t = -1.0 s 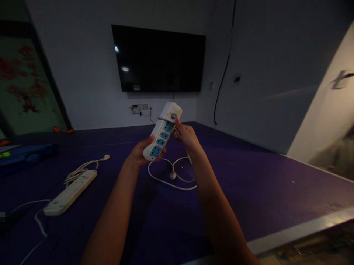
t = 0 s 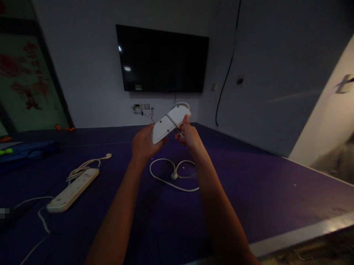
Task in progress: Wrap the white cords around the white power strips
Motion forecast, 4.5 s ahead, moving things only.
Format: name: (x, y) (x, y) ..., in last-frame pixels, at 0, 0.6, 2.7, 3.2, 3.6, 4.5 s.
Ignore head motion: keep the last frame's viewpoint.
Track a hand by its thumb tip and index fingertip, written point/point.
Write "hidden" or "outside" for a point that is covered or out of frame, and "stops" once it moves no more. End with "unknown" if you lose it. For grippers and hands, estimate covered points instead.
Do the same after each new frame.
white power strip with blue sockets: (170, 123) (173, 124) (176, 124) (172, 132) (168, 159) (154, 163)
left hand: (166, 140)/(158, 128) (172, 143)/(160, 126) (171, 140)/(161, 125) (170, 146)/(160, 131) (148, 162)/(160, 167) (146, 168)/(152, 170)
right hand: (186, 113)/(170, 130) (177, 117)/(175, 133) (182, 115)/(177, 129) (178, 125)/(176, 137) (176, 151)/(176, 162) (176, 158)/(171, 169)

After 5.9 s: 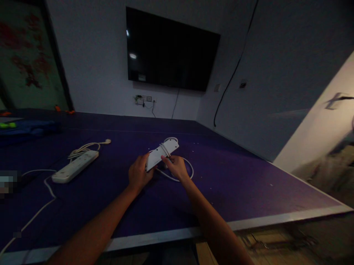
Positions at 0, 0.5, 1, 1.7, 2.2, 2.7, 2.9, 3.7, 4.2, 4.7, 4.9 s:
left hand: (155, 166)/(150, 154) (160, 169)/(154, 154) (159, 165)/(158, 163) (154, 161)/(149, 158) (154, 162)/(148, 156) (151, 164)/(150, 154) (147, 166)/(150, 154) (148, 166)/(153, 156) (155, 158)/(160, 162) (155, 162)/(157, 161) (153, 160)/(155, 158)
right hand: (162, 157)/(165, 166) (167, 152)/(169, 165) (169, 151)/(172, 163) (162, 157)/(166, 167) (165, 153)/(165, 166) (177, 147)/(166, 160) (177, 148)/(167, 161) (173, 149)/(171, 162) (176, 148)/(176, 159) (173, 148)/(172, 162) (174, 147)/(166, 160)

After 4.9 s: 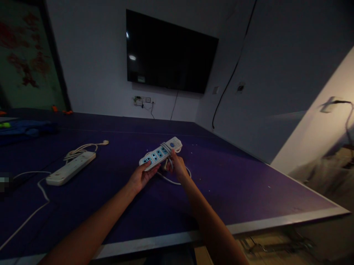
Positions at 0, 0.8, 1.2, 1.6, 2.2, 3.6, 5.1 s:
white power strip with blue sockets: (160, 154) (150, 149) (155, 152) (158, 153) (164, 157) (162, 154) (155, 151)
left hand: (151, 162)/(153, 159) (144, 158)/(144, 155) (152, 163)/(149, 157) (155, 167)/(150, 158) (154, 173)/(156, 161) (152, 164)/(155, 160) (151, 161)/(148, 159)

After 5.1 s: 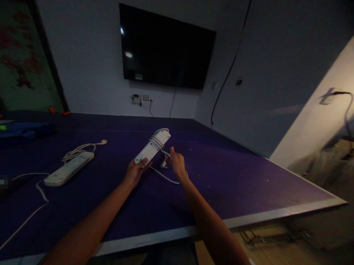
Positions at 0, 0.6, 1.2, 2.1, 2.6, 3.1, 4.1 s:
white power strip with blue sockets: (153, 149) (160, 152) (161, 153) (163, 151) (160, 151) (144, 145) (151, 149)
left hand: (149, 159)/(145, 157) (150, 167)/(150, 156) (147, 167)/(152, 157) (143, 154)/(152, 158) (151, 159)/(151, 157) (139, 153)/(138, 152) (148, 159)/(143, 154)
right hand: (172, 147)/(166, 161) (167, 149)/(164, 168) (165, 149)/(164, 164) (167, 148)/(166, 158) (165, 149)/(163, 161) (163, 152)/(161, 166) (165, 152)/(163, 165)

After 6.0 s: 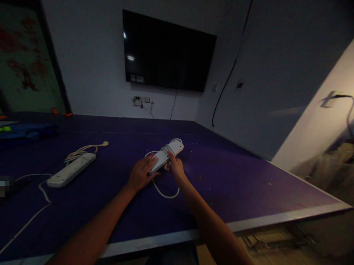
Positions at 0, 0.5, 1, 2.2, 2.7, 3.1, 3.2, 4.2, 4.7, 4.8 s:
white power strip with blue sockets: (165, 155) (163, 155) (151, 147) (157, 153) (162, 155) (164, 157) (164, 157) (162, 157) (159, 160) (159, 159)
left hand: (159, 175)/(157, 160) (153, 162)/(155, 162) (146, 158)/(145, 155) (152, 165)/(149, 156) (148, 168)/(153, 157) (149, 170)/(156, 158) (149, 170)/(157, 159) (153, 161)/(155, 160) (158, 167)/(155, 155) (157, 165)/(154, 154)
right hand: (169, 152)/(169, 165) (168, 152)/(168, 166) (168, 151)/(161, 165) (162, 162)/(163, 165) (162, 155)/(166, 165) (167, 152)/(164, 163) (166, 153)/(164, 163) (163, 154)/(167, 165) (159, 158)/(161, 165) (160, 158)/(161, 166)

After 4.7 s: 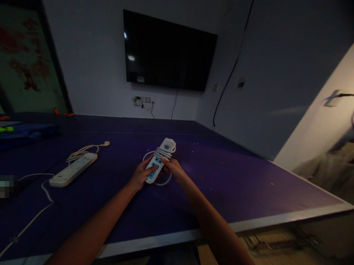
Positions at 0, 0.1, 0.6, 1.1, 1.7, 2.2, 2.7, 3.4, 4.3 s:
white power strip with blue sockets: (160, 160) (161, 159) (149, 152) (153, 152) (162, 156) (164, 157) (164, 156) (160, 153) (161, 153)
left hand: (159, 167)/(156, 155) (158, 165)/(155, 154) (150, 158)/(147, 150) (152, 161)/(145, 148) (155, 168)/(159, 155) (153, 169)/(161, 157) (157, 163)/(150, 152) (153, 159)/(151, 158) (154, 165)/(152, 154)

